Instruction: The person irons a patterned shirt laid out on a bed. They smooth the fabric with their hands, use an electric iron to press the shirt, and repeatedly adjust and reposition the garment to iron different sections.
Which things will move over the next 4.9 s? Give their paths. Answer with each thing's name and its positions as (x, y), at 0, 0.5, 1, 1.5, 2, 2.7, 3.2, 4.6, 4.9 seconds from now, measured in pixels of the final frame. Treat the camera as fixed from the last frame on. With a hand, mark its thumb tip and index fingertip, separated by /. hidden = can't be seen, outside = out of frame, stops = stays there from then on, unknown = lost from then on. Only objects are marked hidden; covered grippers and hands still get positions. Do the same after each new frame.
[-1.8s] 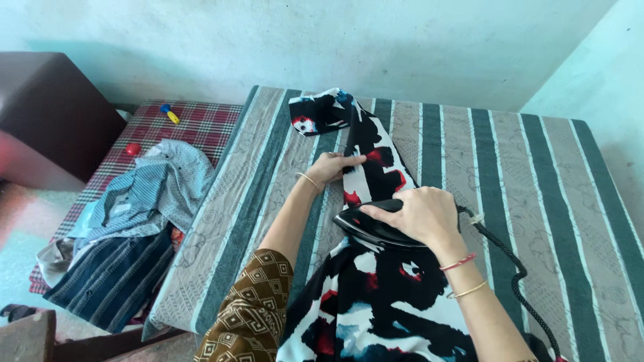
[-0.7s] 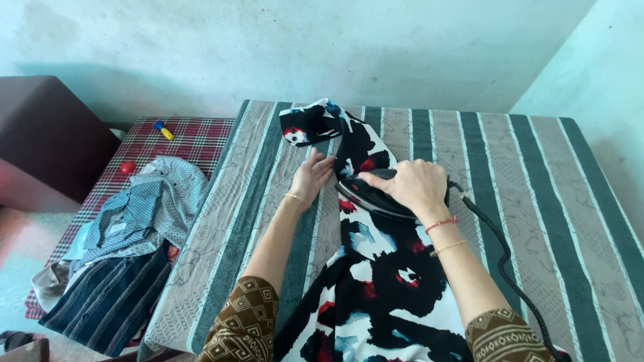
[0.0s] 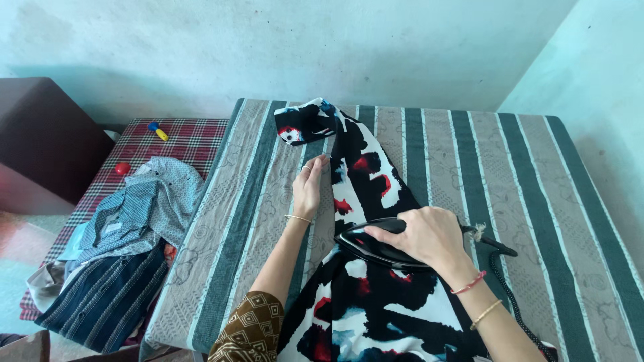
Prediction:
black electric iron: (390, 244) (381, 190) (384, 215) (420, 229) (402, 178) (429, 223) (409, 172) (410, 190) (435, 247)
left hand: (318, 162)/(323, 158) (322, 167)/(321, 159) (323, 169)/(318, 160) (372, 191)/(357, 172) (382, 198)/(361, 176) (391, 213)/(369, 184) (388, 213)/(370, 184) (375, 206)/(360, 180) (356, 204)/(344, 179)
right hand: (369, 237)/(407, 238) (354, 174)/(395, 181) (359, 203)/(407, 210) (389, 206)/(426, 215) (383, 149)/(408, 161) (413, 190)/(438, 210) (396, 141)/(420, 155) (391, 157)/(416, 178) (416, 212)/(446, 232)

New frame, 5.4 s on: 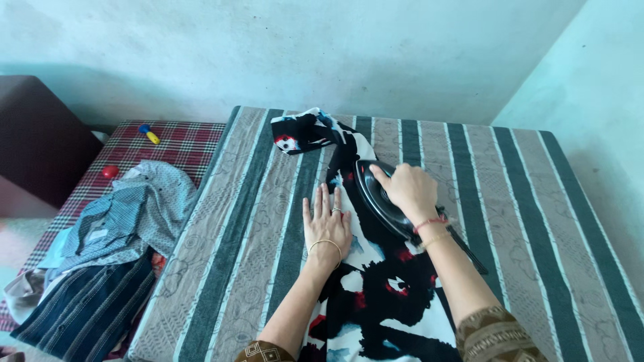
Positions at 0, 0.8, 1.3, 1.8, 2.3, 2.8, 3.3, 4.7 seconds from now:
black electric iron: (392, 198) (402, 260) (357, 194) (372, 242) (432, 231) (498, 216) (508, 218) (508, 218)
black, white and red patterned shirt: (374, 269) (374, 269) (374, 269) (374, 269) (374, 269) (374, 269) (380, 291) (380, 253)
left hand: (348, 213)/(335, 187) (339, 214)/(329, 187) (330, 218)/(315, 189) (333, 207)/(309, 178) (369, 224)/(350, 193) (348, 218)/(318, 197) (335, 266)/(323, 255) (351, 165)/(341, 138)
right hand: (371, 168)/(398, 185) (379, 229)/(408, 250) (340, 165)/(365, 180) (345, 214)/(376, 229) (414, 199)/(439, 225) (484, 187)/(520, 182) (420, 266)/(411, 247) (390, 173)/(380, 151)

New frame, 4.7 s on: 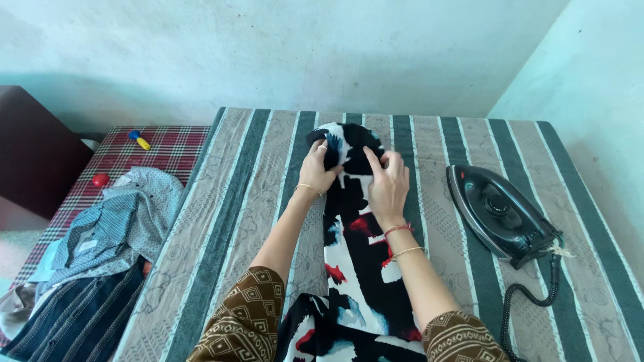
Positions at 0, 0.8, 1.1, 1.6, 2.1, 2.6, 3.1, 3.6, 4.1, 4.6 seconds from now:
black electric iron: (499, 213) (499, 213) (492, 212) (416, 223) (384, 189) (400, 251) (387, 202) (389, 227) (370, 230) (345, 187)
black, white and red patterned shirt: (362, 256) (355, 297) stops
left hand: (340, 167)/(328, 139) (380, 225)/(351, 188) (388, 262)/(350, 203) (363, 239)/(341, 201) (350, 230)/(335, 199) (351, 231)/(333, 201) (351, 229)/(334, 200) (341, 220)/(328, 193) (334, 218)/(324, 192) (328, 216)/(319, 191)
right hand: (378, 173)/(366, 151) (385, 214)/(394, 194) (492, 194)/(517, 190) (417, 202)/(422, 179) (382, 172)/(384, 150) (403, 241)/(403, 210) (384, 184)/(384, 162) (387, 213)/(387, 186) (377, 227)/(372, 193) (347, 175)/(345, 152)

